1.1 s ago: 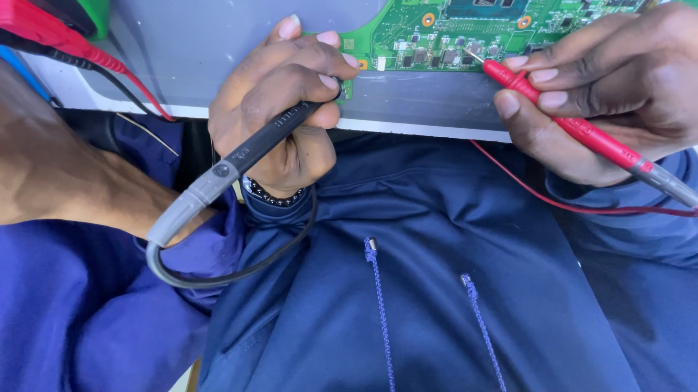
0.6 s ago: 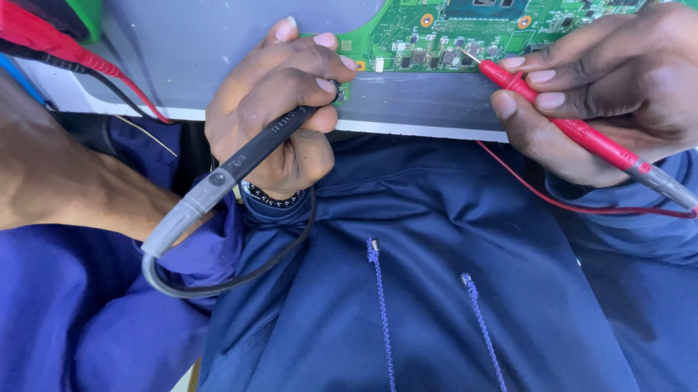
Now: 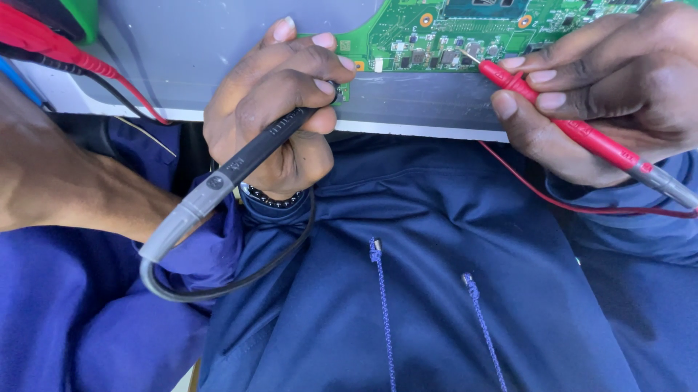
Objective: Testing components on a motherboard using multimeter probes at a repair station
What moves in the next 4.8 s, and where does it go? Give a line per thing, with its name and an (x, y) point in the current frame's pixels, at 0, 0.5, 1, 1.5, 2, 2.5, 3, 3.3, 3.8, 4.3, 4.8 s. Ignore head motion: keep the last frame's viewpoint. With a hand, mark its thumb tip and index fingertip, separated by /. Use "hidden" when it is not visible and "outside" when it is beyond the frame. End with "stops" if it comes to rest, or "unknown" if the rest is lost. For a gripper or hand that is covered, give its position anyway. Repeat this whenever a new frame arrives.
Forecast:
right hand: (507, 88)/(544, 106) (505, 87)/(541, 103) (507, 90)/(555, 105) (505, 92)/(559, 104) (504, 90)/(546, 106) (508, 87)/(530, 93) stops

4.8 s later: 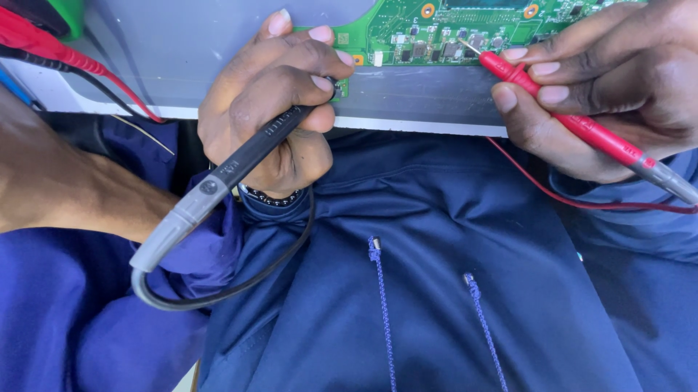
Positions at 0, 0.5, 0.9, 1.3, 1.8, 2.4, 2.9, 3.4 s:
red multimeter probe: (577, 123) (578, 136) (588, 137) stops
right hand: (509, 80)/(535, 91) (504, 91)/(538, 115) (517, 87)/(541, 111) (515, 89)/(529, 104) (517, 90)/(530, 100) (517, 84)/(539, 101) stops

